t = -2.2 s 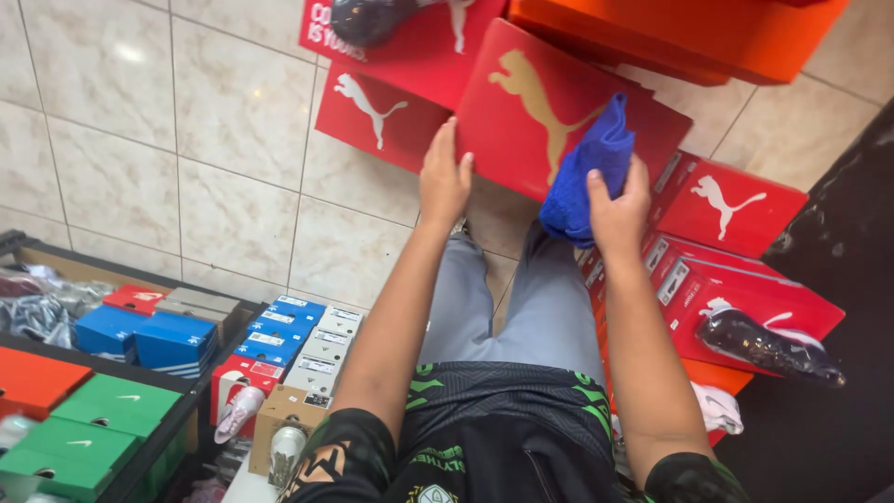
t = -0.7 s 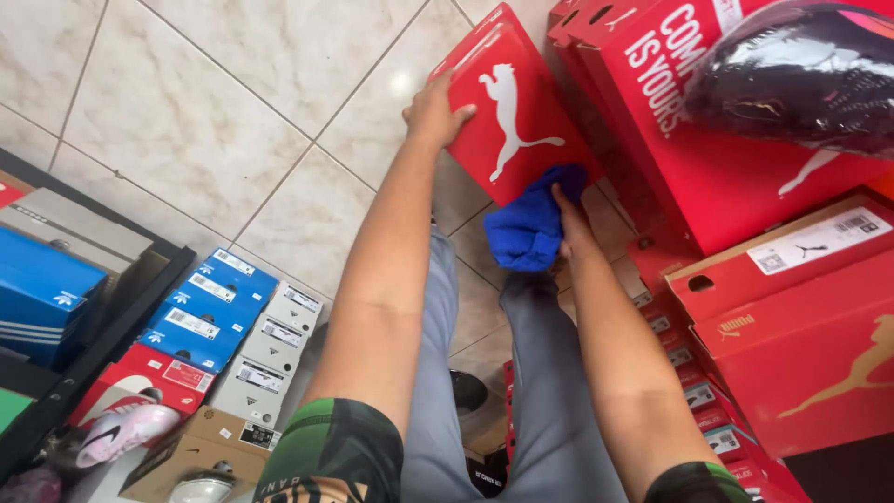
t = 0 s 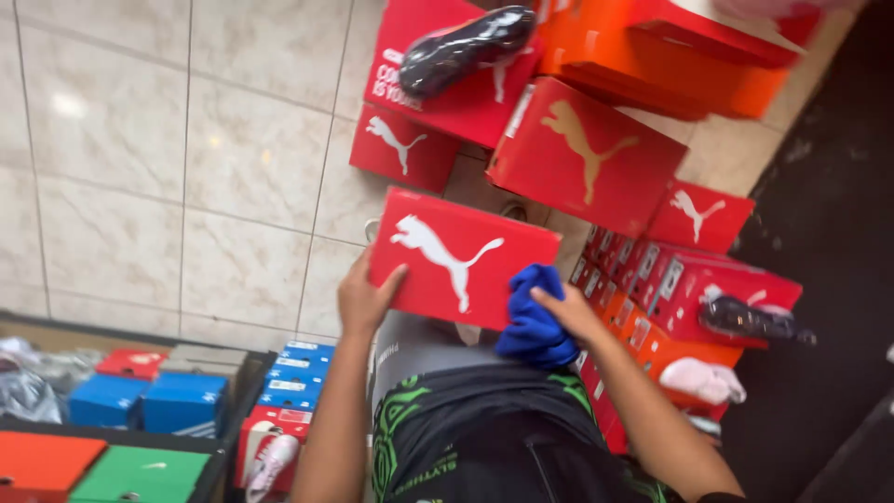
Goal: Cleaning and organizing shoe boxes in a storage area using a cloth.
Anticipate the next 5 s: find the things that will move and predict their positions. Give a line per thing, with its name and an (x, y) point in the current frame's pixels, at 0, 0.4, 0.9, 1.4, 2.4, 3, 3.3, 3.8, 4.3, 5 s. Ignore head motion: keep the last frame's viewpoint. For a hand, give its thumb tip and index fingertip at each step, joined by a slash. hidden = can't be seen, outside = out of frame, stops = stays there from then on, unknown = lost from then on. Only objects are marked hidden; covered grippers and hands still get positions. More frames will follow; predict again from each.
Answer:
blue cleaning cloth: (535, 321) (677, 285) (704, 207) (722, 168) (693, 162) (722, 166) (647, 133) (734, 137) (714, 137) (683, 150)
red shoe box with white Puma logo: (461, 260) (633, 210) (631, 184) (641, 174) (665, 160) (671, 159) (672, 149) (676, 138) (676, 138) (675, 153)
left hand: (404, 267)/(374, 244) (579, 200)/(547, 170) (575, 181)/(539, 148) (563, 168)/(553, 133) (579, 160)/(573, 121) (572, 158)/(566, 122) (565, 152)/(560, 121) (536, 145)/(531, 124) (600, 116)/(580, 87) (612, 131)/(614, 100)
right hand: (523, 286)/(528, 283) (687, 254)/(685, 250) (691, 242)/(739, 195) (663, 197)/(691, 156) (644, 172)/(677, 131) (663, 174)/(704, 136) (592, 156)/(630, 111) (673, 145)/(710, 107) (667, 141)/(708, 107) (658, 141)/(664, 103)

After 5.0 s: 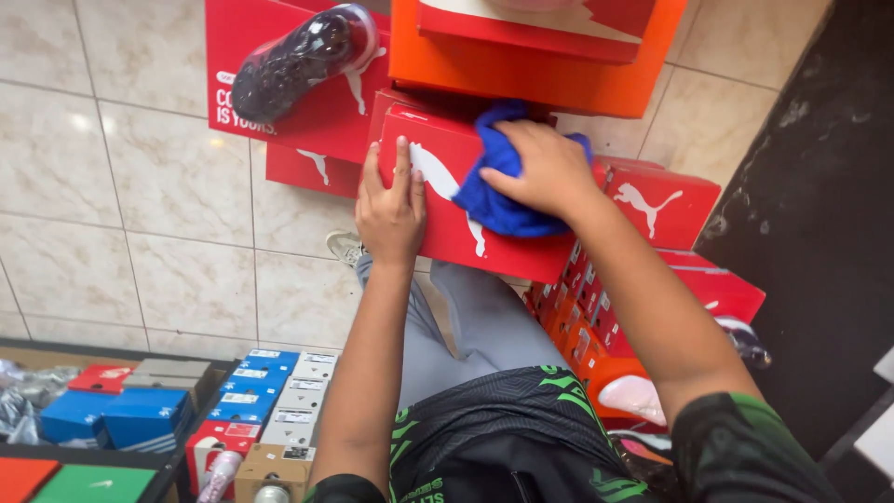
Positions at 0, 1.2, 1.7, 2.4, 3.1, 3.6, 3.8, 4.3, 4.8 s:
blue cleaning cloth: (517, 179) (515, 178) (511, 173) (537, 178) (570, 192) (505, 192) (580, 206) (553, 222) (543, 235)
red shoe box with white Puma logo: (482, 196) (459, 201) (454, 197) (451, 196) (472, 194) (481, 203) (495, 212) (516, 215) (497, 213)
left hand: (418, 171)/(406, 139) (405, 171)/(392, 141) (401, 167)/(388, 138) (400, 165)/(385, 134) (405, 169)/(389, 138) (406, 173)/(395, 140) (401, 180)/(401, 146) (316, 178)/(334, 153) (325, 180)/(340, 148)
right hand: (481, 173)/(493, 123) (461, 163)/(469, 135) (464, 150)/(467, 128) (496, 158)/(496, 131) (541, 175)/(536, 140) (459, 236)/(474, 181) (514, 229)/(556, 181) (502, 211)/(548, 170) (505, 223)/(554, 192)

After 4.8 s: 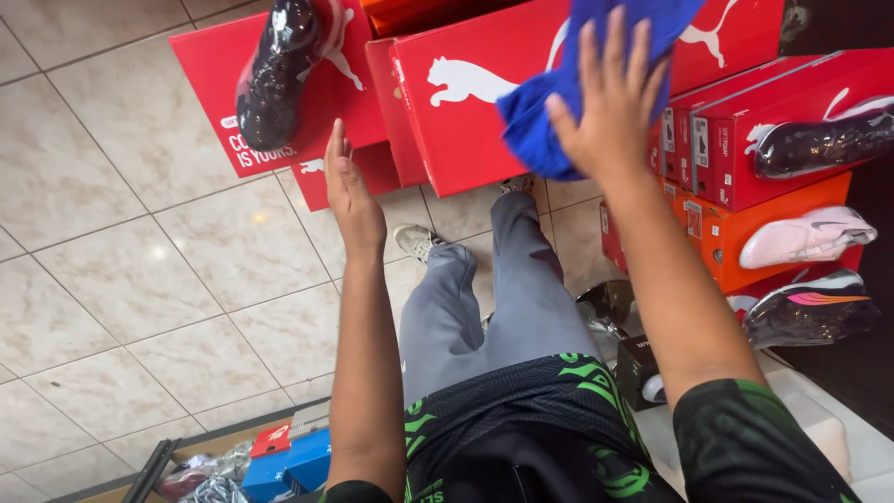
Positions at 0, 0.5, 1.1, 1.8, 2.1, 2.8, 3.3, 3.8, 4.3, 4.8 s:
blue cleaning cloth: (587, 84) (608, 55) (595, 34) (604, 50) (600, 76) (547, 27) (407, 75) (398, 98) (385, 74) (388, 91)
red shoe box with white Puma logo: (524, 95) (508, 101) (494, 77) (499, 75) (496, 80) (488, 66) (458, 79) (476, 73) (474, 74) (486, 75)
left hand: (341, 161)/(338, 125) (410, 113)/(365, 83) (422, 99)/(365, 81) (422, 96)/(363, 80) (420, 95)/(360, 79) (402, 88)/(350, 70) (469, 101)/(431, 59) (399, 96)/(356, 78) (366, 67)/(339, 57) (369, 74)/(339, 66)
right hand: (538, 99)/(574, 27) (541, 113)/(573, 33) (586, 22)/outside (619, 14)/outside (612, 37)/(602, 15) (499, 123)/(504, 57) (487, 39)/outside (463, 98)/outside (459, 94)/outside (462, 95)/outside

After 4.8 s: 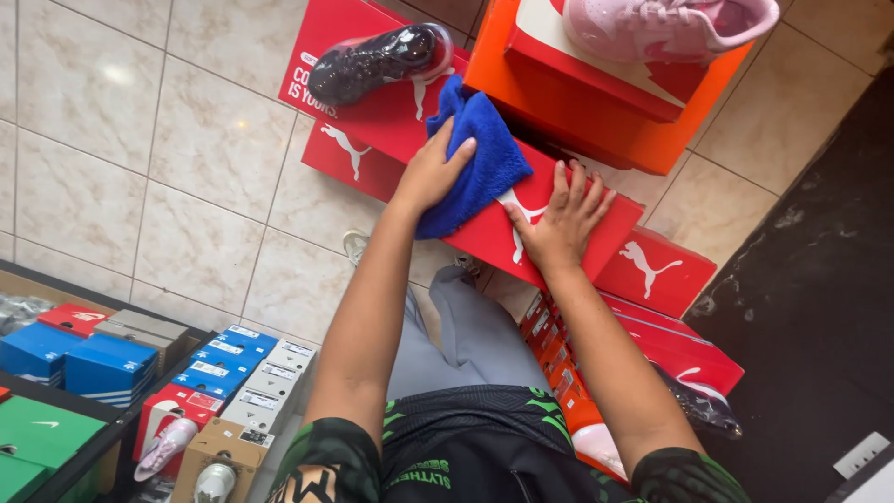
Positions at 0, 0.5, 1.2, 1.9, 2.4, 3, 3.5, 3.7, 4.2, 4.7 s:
blue cleaning cloth: (472, 161) (479, 157) (441, 234) (511, 284) (545, 147) (592, 171) (607, 186) (539, 126) (536, 127) (556, 141)
red shoe box with white Puma logo: (531, 210) (528, 210) (534, 209) (504, 227) (517, 186) (510, 184) (518, 185) (522, 190) (531, 190) (525, 200)
left hand: (474, 144)/(458, 118) (479, 143)/(460, 113) (427, 245)/(419, 229) (483, 290)/(487, 271) (600, 175)/(582, 135) (645, 202)/(646, 154) (637, 226)/(669, 188) (596, 158)/(579, 106) (599, 166)/(580, 112) (605, 177)/(594, 125)
right hand: (508, 205)/(562, 164) (509, 203)/(563, 165) (517, 212)/(570, 174) (580, 219)/(564, 192) (669, 209)/(678, 164) (679, 207)/(673, 155) (693, 202)/(695, 147) (699, 205)/(703, 150) (705, 205)/(713, 152) (699, 208)/(696, 160)

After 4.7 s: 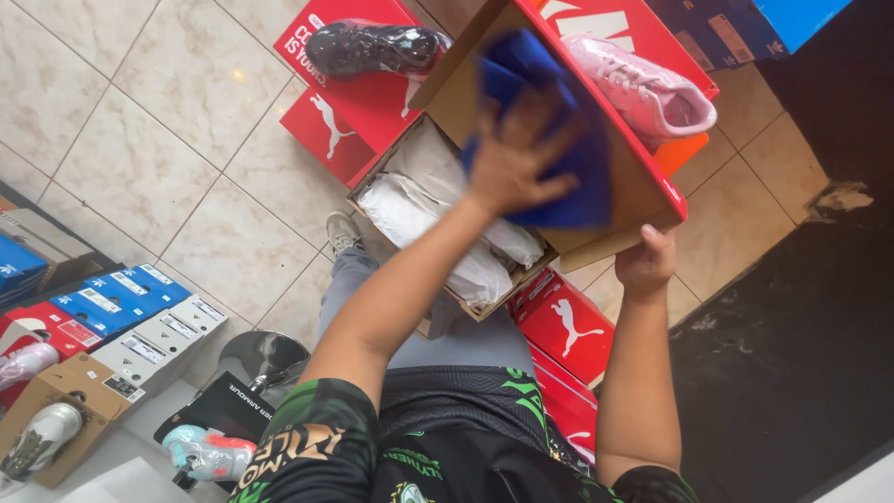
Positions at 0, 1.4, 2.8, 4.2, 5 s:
blue cleaning cloth: (541, 133) (586, 195) (499, 146) (368, 305) (541, 349)
red shoe box with white Puma logo: (496, 182) (498, 202) (531, 210) (488, 278) (599, 350)
left hand: (574, 182)/(578, 127) (608, 238)/(643, 210) (491, 178)/(519, 172) (404, 279)/(417, 269) (574, 328)/(569, 322)
right hand: (647, 231)/(656, 187) (654, 238)/(671, 188) (651, 258)/(672, 215) (526, 343)/(545, 338) (654, 391)/(665, 387)

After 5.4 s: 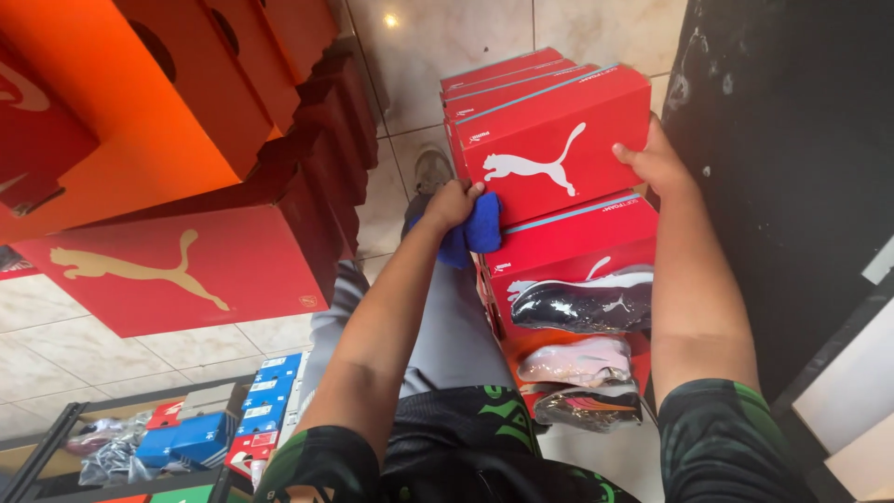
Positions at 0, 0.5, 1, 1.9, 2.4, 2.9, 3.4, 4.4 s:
blue cleaning cloth: (472, 228) (471, 224) (458, 259) (189, 401) (281, 269) (272, 272) (197, 431) (108, 440)
red shoe box with white Puma logo: (552, 151) (550, 158) (568, 149) (646, 76) stops
red shoe box with white Puma logo: (230, 212) (230, 212) (230, 212) (230, 212) (262, 234) (269, 238) (191, 392) (284, 237)
left hand: (485, 183)/(478, 188) (476, 177)/(462, 158) (464, 211)/(461, 208) (149, 426)/(165, 401) (212, 282)/(201, 279) (223, 273)/(214, 272) outside/(71, 501) (165, 350)/(134, 344)
right hand: (607, 151)/(631, 114) (594, 160)/(618, 127) (608, 137)/(646, 93) (196, 413)/(207, 371) (271, 271)/(283, 268) (269, 274)/(273, 271) (177, 448)/(205, 409) (164, 449)/(93, 449)

